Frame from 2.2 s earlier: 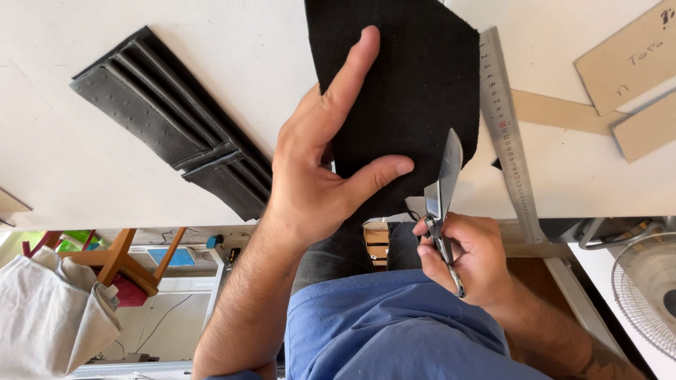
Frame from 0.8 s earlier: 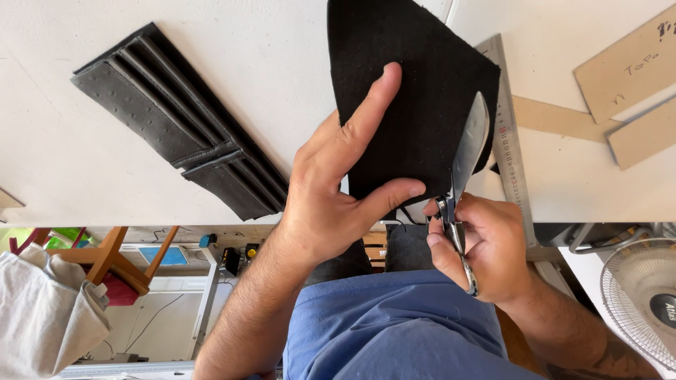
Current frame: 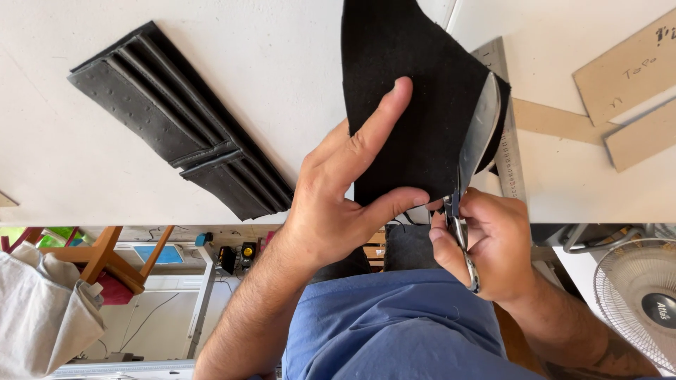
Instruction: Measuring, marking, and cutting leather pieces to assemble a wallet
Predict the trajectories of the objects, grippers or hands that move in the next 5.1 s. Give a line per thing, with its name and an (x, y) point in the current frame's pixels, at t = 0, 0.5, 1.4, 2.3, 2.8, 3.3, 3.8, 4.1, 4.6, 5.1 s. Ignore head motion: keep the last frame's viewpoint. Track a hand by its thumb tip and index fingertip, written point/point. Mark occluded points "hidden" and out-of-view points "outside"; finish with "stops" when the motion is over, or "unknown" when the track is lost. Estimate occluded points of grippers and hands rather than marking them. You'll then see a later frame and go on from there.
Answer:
large metal scissors: (456, 201) (441, 228) (518, 189) (481, 182) (448, 195) (418, 182) (420, 180) (427, 180) (433, 191) (409, 185)
long irregular black leather piece: (428, 106) (410, 103) (303, 78) (289, 119) (283, 124) (286, 123) (288, 126) (289, 130) (290, 133) (283, 139)
short black leather strip: hidden hidden hidden (323, 171) (322, 175) (324, 179) (325, 180) (325, 182) (329, 188) (322, 191)
left hand: (429, 194)/(396, 93) (403, 190)/(373, 80) (344, 151)/(300, 98) (323, 174)/(265, 122) (327, 182)/(260, 130) (332, 183)/(248, 131) (333, 186)/(244, 130) (333, 187)/(246, 133) (335, 192)/(248, 137) (329, 195)/(243, 140)
right hand: (435, 230)/(440, 223) (420, 261)/(420, 243) (529, 220)/(522, 199) (536, 208)/(512, 193) (495, 216)/(478, 202) (464, 210)/(454, 185) (469, 207)/(457, 184) (475, 204)/(462, 184) (478, 212)/(472, 191) (458, 209)/(448, 190)

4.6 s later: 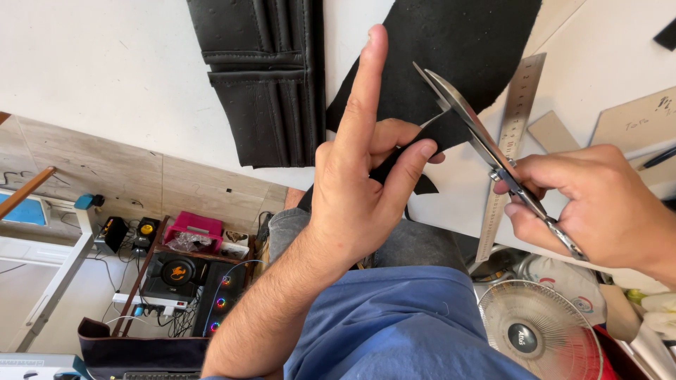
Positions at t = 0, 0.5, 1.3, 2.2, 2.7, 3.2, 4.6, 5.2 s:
large metal scissors: (505, 171) (493, 158) (491, 162) (612, 46) outside stops
long irregular black leather piece: (463, 44) (456, 47) (463, 51) (462, 16) stops
short black leather strip: (435, 133) (427, 134) (434, 143) (460, 226) (431, 279) (441, 205) (481, 302) outside
black wallet interior with card slots: (264, 65) (264, 65) (264, 65) (264, 65) (264, 65) (248, 17) outside outside
rectangular black leather panel: hidden hidden hidden hidden hidden hidden (274, 61) outside
left hand: (428, 142)/(367, 45) (425, 143)/(356, 46) (431, 149)/(363, 47) (457, 237)/(454, 172) (437, 246)/(439, 205) (294, 90)/outside outside outside
right hand: (512, 206)/(510, 187) (501, 199)/(493, 180) (498, 199)/(495, 178) unknown

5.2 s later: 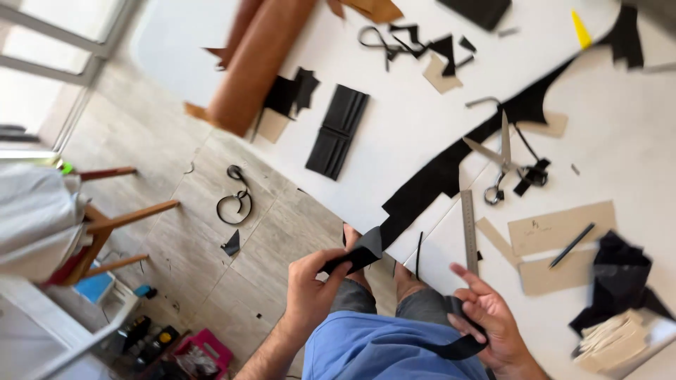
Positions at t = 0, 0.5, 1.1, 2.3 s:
short black leather strip: (465, 336) outside outside outside
rectangular black leather panel: (357, 253) outside outside outside
left hand: (349, 263)/(347, 253) outside outside outside
right hand: (461, 306)/(453, 266) outside outside outside

